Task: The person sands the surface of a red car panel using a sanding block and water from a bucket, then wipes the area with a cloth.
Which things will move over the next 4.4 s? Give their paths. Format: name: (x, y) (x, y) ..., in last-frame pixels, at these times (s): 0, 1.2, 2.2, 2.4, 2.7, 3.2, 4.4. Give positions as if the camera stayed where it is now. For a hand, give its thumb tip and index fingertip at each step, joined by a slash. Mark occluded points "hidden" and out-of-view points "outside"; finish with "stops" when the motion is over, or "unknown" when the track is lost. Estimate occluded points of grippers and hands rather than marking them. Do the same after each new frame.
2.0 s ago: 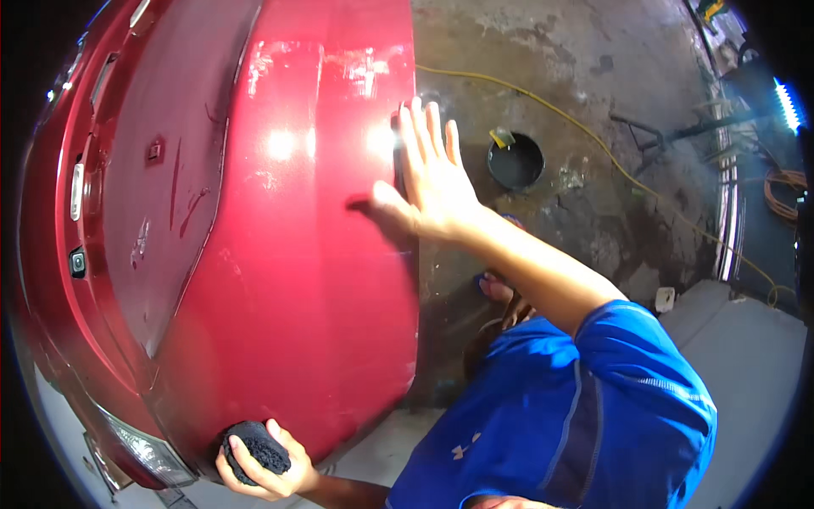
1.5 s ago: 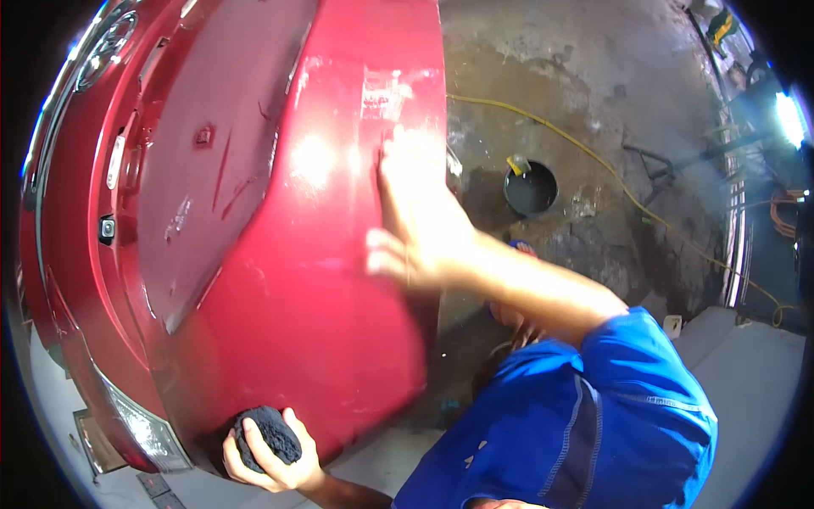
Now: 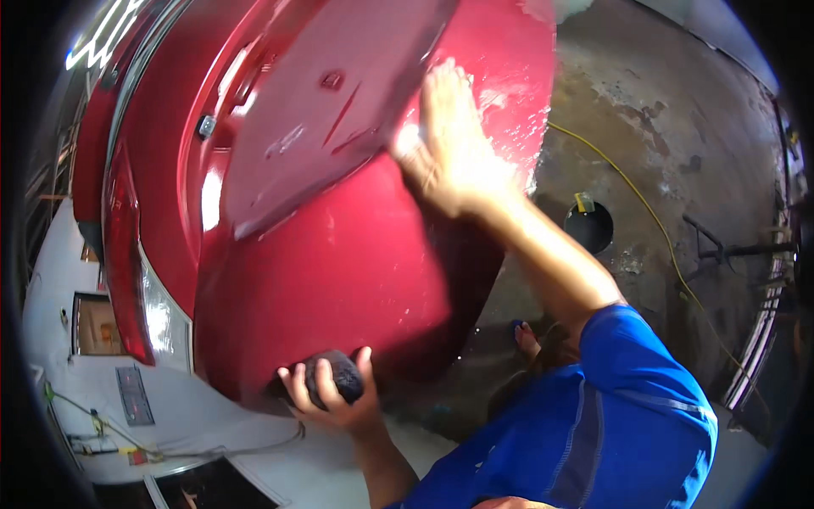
black wadded cloth: (332, 379) (345, 320) (419, 162) (452, 65) (474, 25) (390, 285) (393, 284)
left hand: (357, 355)/(319, 367) (356, 310)/(332, 299) (417, 170)/(427, 132) (455, 81)/(458, 49) (465, 44)/(469, 17) (393, 272)/(377, 253) (402, 271)/(383, 259)
right hand: (369, 201)/(401, 114) (440, 11)/outside (470, 97)/(479, 52) (488, 71)/(505, 45) (499, 47)/(523, 29) (498, 97)/(522, 64) (479, 85)/(491, 40)

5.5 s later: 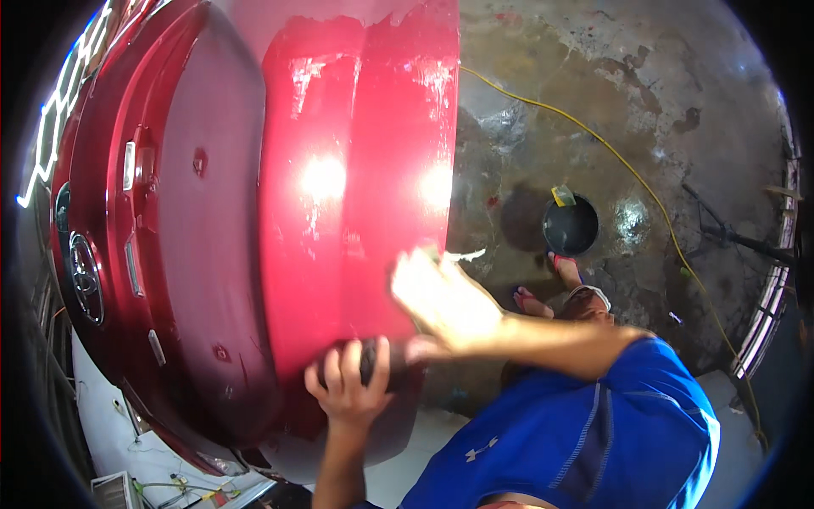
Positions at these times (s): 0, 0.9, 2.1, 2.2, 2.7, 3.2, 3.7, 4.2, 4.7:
black wadded cloth: (371, 364) (287, 417) (335, 340) (328, 274) (272, 5) (322, 388) (325, 393) stops
left hand: (400, 364)/(374, 342) (295, 391)/(268, 402) (339, 325)/(325, 321) (347, 257)/(347, 244) (290, 5)/outside (323, 361)/(295, 376) (321, 374)/(299, 394) stops
right hand: (400, 327)/(397, 239) (289, 167)/(303, 67) (282, 32)/outside (290, 37)/outside (378, 108)/(369, 43) outside (279, 31)/outside (266, 31)/outside (305, 121)/(263, 64)

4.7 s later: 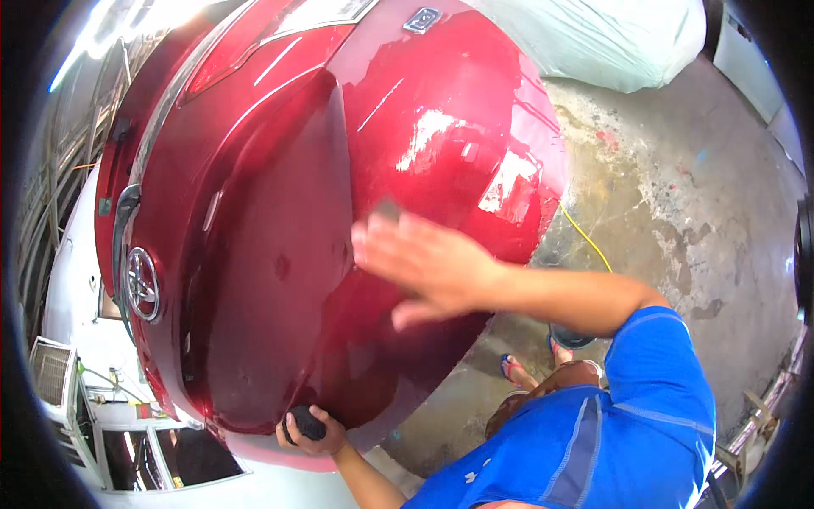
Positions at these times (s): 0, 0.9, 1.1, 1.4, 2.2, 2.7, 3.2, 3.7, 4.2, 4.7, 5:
black wadded cloth: (307, 424) (404, 181) (439, 110) (339, 355) (340, 399) (340, 392) (342, 392) (341, 396) (343, 394) (341, 398) (339, 401)
grey-green sanding block: (387, 216) (502, 174) hidden hidden hidden hidden hidden hidden hidden hidden hidden
left hand: (308, 408)/(286, 416) (461, 160)/(442, 132) (443, 129)/(432, 95) (360, 337)/(337, 328) (347, 379)/(329, 380) (346, 378)/(326, 379) (348, 377)/(328, 377) (348, 378)/(329, 379) (351, 378)/(332, 379) (349, 382)/(329, 383) (347, 385)/(328, 388)
right hand: (378, 280)/(363, 194) (466, 248)/(503, 184) (456, 264)/(488, 192) (458, 234)/(486, 158) (513, 175)/(534, 114) (501, 201)/(533, 142) (501, 216)/(558, 170) (474, 244)/(524, 176) (447, 233)/(493, 163) (448, 208)/(496, 136) (486, 200)/(519, 134)

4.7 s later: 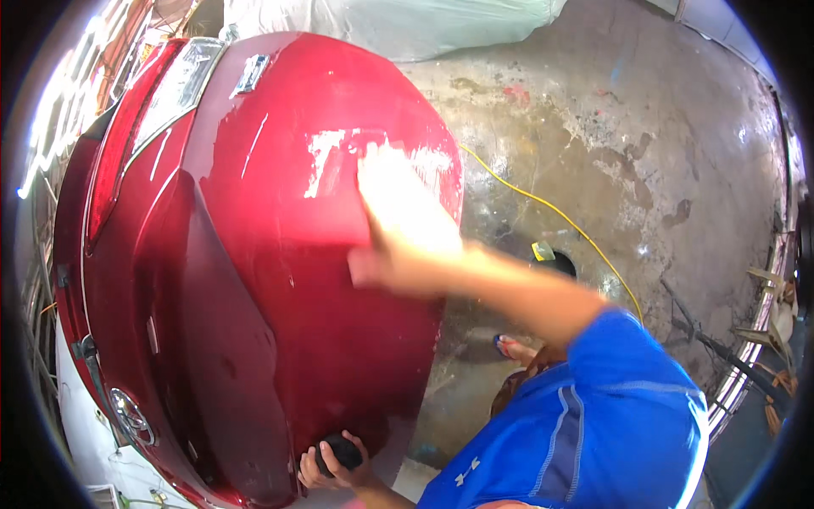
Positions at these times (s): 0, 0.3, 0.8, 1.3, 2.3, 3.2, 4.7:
black wadded cloth: (338, 454) (339, 457) (340, 448) (342, 456) (345, 451) (345, 438) (352, 481)
grey-green sanding block: hidden hidden hidden hidden (266, 140) (321, 303) hidden
left hand: (340, 436)/(321, 445) (340, 439)/(322, 449) (340, 438)/(322, 446) (344, 438)/(325, 448) (347, 433)/(328, 444) (346, 419)/(338, 421) (354, 465)/(340, 474)
right hand: (350, 248)/(371, 153) (387, 222)/(397, 138) (338, 124)/(356, 61) (289, 167)/(278, 99) (257, 172)/(253, 94) (356, 384)/(309, 319) (316, 210)/(322, 141)

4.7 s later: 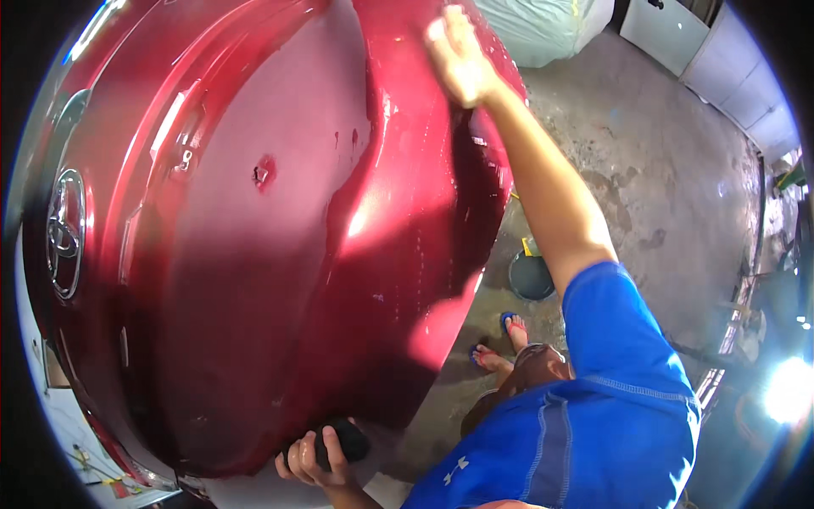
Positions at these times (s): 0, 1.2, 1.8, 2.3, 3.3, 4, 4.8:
black wadded cloth: (341, 444) (326, 444) (325, 451) (323, 447) (516, 282) (559, 261) (390, 138)
grey-green sanding block: hidden hidden hidden (492, 183) (558, 346) (563, 254) (355, 32)
left hand: (343, 424)/(326, 431) (325, 427)/(308, 433) (330, 426)/(313, 432) (322, 431)/(307, 436) (526, 288)/(516, 278) (573, 265)/(560, 251) (403, 158)/(400, 111)
right hand: (410, 79)/(428, 39) (434, 234)/(466, 161) (470, 160)/(504, 120) (475, 199)/(495, 168) (559, 353)/(562, 341) (572, 260)/(566, 253) (382, 59)/(354, 27)

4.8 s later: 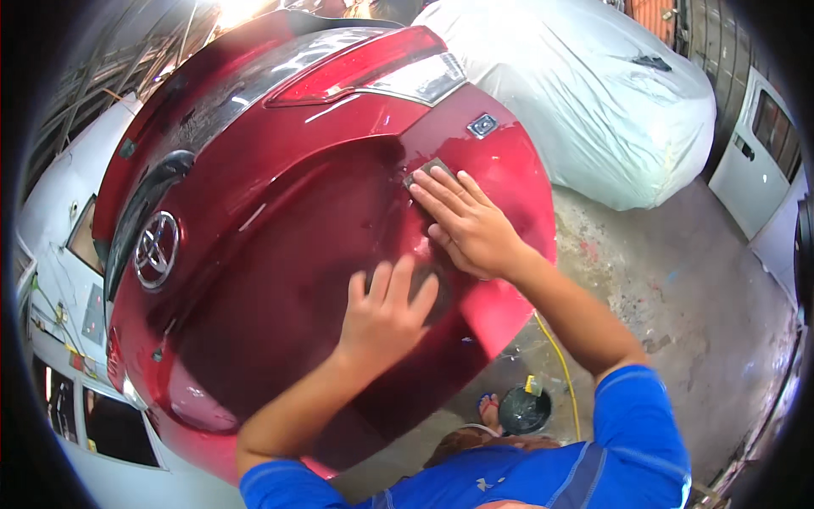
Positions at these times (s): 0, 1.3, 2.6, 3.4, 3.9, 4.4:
black wadded cloth: (417, 293) (452, 134) (626, 388) (599, 379) (616, 380) (616, 377)
grey-green sanding block: (430, 181) hidden (448, 136) (407, 191) (432, 141) (462, 120)
left hand: (423, 309)/(431, 278) (464, 141)/(442, 126) (612, 388)/(618, 398) (594, 372)/(597, 387) (608, 377)/(614, 380) (608, 372)/(610, 380)
right hand: (444, 215)/(430, 176) (536, 115)/(512, 96) (476, 138)/(441, 141) (448, 181)/(407, 195) (477, 138)/(436, 138) (496, 117)/(460, 116)

